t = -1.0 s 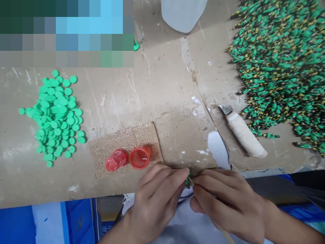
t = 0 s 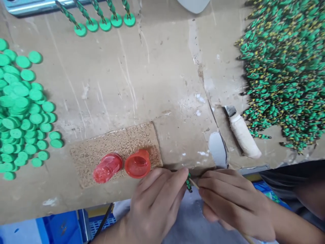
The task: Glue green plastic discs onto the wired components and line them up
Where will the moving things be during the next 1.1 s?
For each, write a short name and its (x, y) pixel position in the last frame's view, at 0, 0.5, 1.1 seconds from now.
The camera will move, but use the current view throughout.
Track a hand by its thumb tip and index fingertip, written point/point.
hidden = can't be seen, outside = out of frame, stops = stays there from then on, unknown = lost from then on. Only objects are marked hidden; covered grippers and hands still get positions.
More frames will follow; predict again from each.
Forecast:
thin wooden brush: (223, 213) (193, 185) (197, 185)
right hand: (208, 213)/(205, 205) (193, 192)/(201, 206) (209, 197)/(215, 212)

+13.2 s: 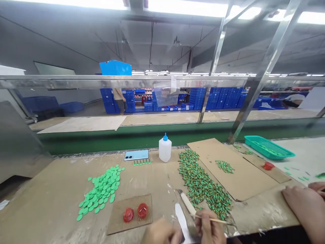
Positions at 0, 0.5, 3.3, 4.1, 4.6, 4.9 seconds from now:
thin wooden brush: (213, 220) (226, 216) hidden (227, 216) (222, 214) (220, 211)
knife with white wrapped handle: (187, 203) (196, 210) (184, 204) stops
right hand: (204, 210)/(197, 217) (221, 211)/(218, 222) unknown

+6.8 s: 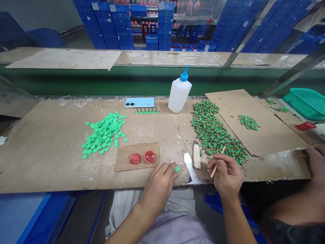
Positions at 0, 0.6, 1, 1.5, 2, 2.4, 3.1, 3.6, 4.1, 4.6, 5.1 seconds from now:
thin wooden brush: (218, 163) (210, 163) (203, 154) (162, 142) (158, 146) (157, 147) (157, 147) (160, 144) (159, 148) (159, 151) (158, 147)
green plastic disc: (177, 169) (172, 173) stops
left hand: (176, 173)/(178, 166) (171, 177)/(171, 174) (170, 179)/(171, 175) (170, 177)/(171, 176) (170, 176)/(171, 177) (170, 177)/(172, 178) (170, 177)/(172, 177) (170, 177)/(172, 176) (171, 178)/(171, 180) (170, 179)/(172, 179) (170, 177)/(172, 177)
right hand: (217, 161)/(214, 157) (197, 165)/(207, 160) (194, 154)/(188, 151) (157, 142)/(158, 154) (151, 147)/(154, 157) (150, 148)/(153, 158) (149, 149)/(153, 159) (154, 144)/(158, 156) (151, 149)/(149, 155) (154, 151)/(149, 154) (151, 147)/(151, 155)

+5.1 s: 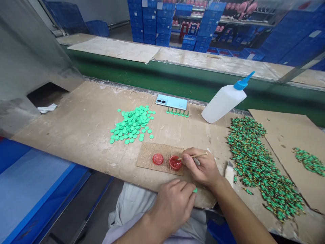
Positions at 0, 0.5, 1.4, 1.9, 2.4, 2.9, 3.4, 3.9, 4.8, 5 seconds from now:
thin wooden brush: (193, 157) (190, 157) (275, 176) (240, 203) (234, 199) (234, 199) (230, 198) (224, 192) (244, 161) (200, 154)
right hand: (185, 154)/(182, 162) (183, 155)/(180, 163) (258, 170)/(242, 173) (229, 195)/(222, 198) (221, 192)/(216, 197) (222, 192)/(216, 196) (220, 191)/(214, 197) (214, 189)/(209, 194) (230, 160)/(218, 163) (195, 150)/(190, 159)

